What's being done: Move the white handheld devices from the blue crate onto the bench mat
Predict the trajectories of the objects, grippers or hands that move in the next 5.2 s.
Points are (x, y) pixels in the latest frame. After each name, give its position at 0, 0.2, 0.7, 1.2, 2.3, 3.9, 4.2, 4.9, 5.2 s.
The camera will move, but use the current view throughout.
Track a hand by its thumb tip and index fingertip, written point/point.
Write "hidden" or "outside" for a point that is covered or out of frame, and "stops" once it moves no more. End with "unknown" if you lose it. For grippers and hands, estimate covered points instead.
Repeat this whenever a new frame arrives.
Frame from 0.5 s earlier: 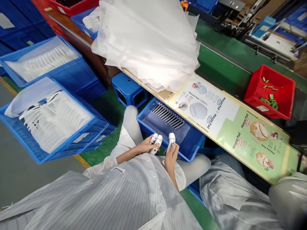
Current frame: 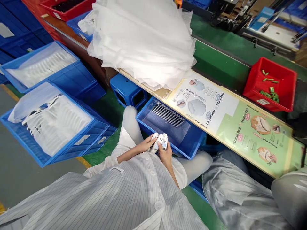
pair of white handheld devices: (156, 142) (159, 140) (201, 101) (195, 91) (300, 147) hidden hidden hidden hidden
white handheld device: (165, 142) (169, 140) (219, 104) (209, 97) outside hidden hidden hidden hidden
white handheld device: hidden hidden hidden hidden hidden hidden hidden (177, 103) (194, 97)
white handheld device: hidden hidden hidden hidden hidden hidden hidden (200, 109) (212, 103)
left hand: (158, 137)/(159, 137) (161, 135)/(161, 135) (214, 98)/(209, 85) (201, 88)/(201, 83) (149, 157)/(143, 158) unknown
right hand: (160, 141)/(162, 141) (162, 139)/(164, 141) (219, 102)/(216, 105) (199, 94)/(205, 88) (251, 140)/(248, 135) unknown

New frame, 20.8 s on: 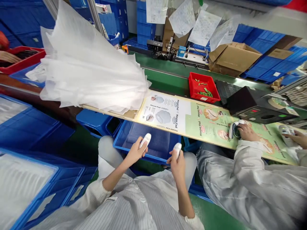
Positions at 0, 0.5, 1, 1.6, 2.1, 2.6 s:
shallow blue crate: (148, 142) (148, 142) (152, 143) (145, 143) (145, 154) (143, 149)
white handheld device: (144, 142) (176, 120) hidden hidden hidden hidden
white handheld device: (176, 152) (183, 115) hidden hidden hidden hidden
left hand: (146, 141)/(144, 144) (180, 110)/(178, 116) (114, 140)/(113, 138) (122, 131)/(117, 131) (124, 132)/(117, 131) (123, 131)/(116, 128)
right hand: (172, 149)/(172, 152) (179, 112)/(187, 110) (213, 114)/(221, 110) (181, 148)/(184, 148) (177, 146)/(180, 149) unknown

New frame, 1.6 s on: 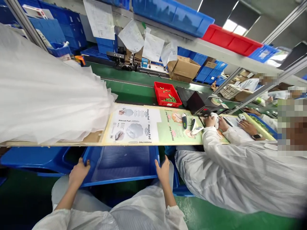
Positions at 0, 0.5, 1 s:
shallow blue crate: (122, 164) (124, 176) (121, 171)

